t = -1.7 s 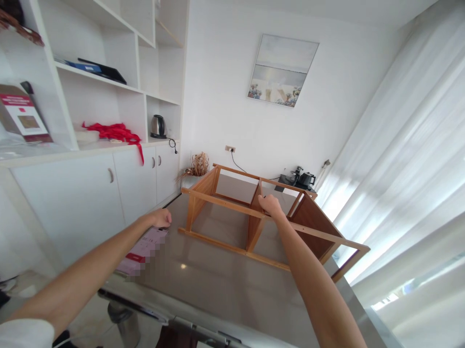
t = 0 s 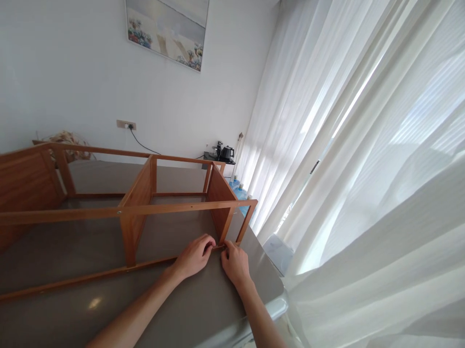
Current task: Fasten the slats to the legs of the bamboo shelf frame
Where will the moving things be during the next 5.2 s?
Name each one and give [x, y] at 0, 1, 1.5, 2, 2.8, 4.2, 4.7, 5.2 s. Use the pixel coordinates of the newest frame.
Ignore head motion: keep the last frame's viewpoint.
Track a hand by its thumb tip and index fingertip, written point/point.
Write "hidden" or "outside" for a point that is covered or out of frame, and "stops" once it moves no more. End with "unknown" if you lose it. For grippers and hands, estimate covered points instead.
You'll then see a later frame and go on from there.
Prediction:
small metal hex key: hidden [227, 261] [232, 260] [232, 260] [230, 259] hidden [240, 256] [237, 256]
left hand: [212, 245]/[215, 248] [218, 250]/[220, 247] [216, 252]/[220, 251] [216, 250]/[218, 251] [216, 251]/[218, 250] [221, 250]/[222, 250] stops
right hand: [227, 251]/[222, 245] [223, 255]/[220, 253] [225, 254]/[224, 259] [226, 254]/[224, 259] [224, 252]/[222, 254] [239, 248]/[237, 243] [234, 248]/[233, 245] [229, 248]/[231, 250]

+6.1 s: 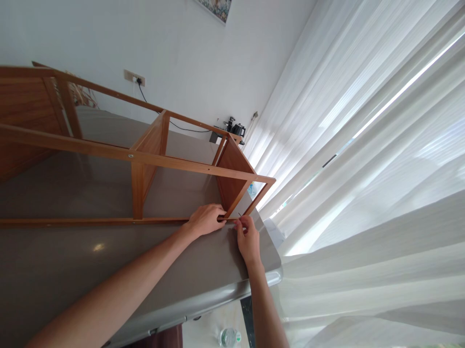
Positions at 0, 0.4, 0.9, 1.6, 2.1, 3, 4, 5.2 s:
right hand: [240, 222]/[239, 220] [239, 225]/[234, 223] [236, 227]/[231, 224] [237, 227]/[232, 224] [237, 227]/[232, 224] [235, 228]/[231, 226] [238, 227]/[233, 225] [233, 227]/[229, 227]

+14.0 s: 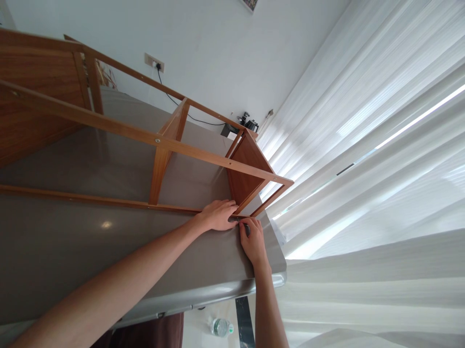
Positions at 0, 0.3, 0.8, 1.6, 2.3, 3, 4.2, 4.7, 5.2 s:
small metal hex key: [246, 229] [247, 228] [247, 229] [247, 229] [248, 228] [246, 224] [242, 223] stops

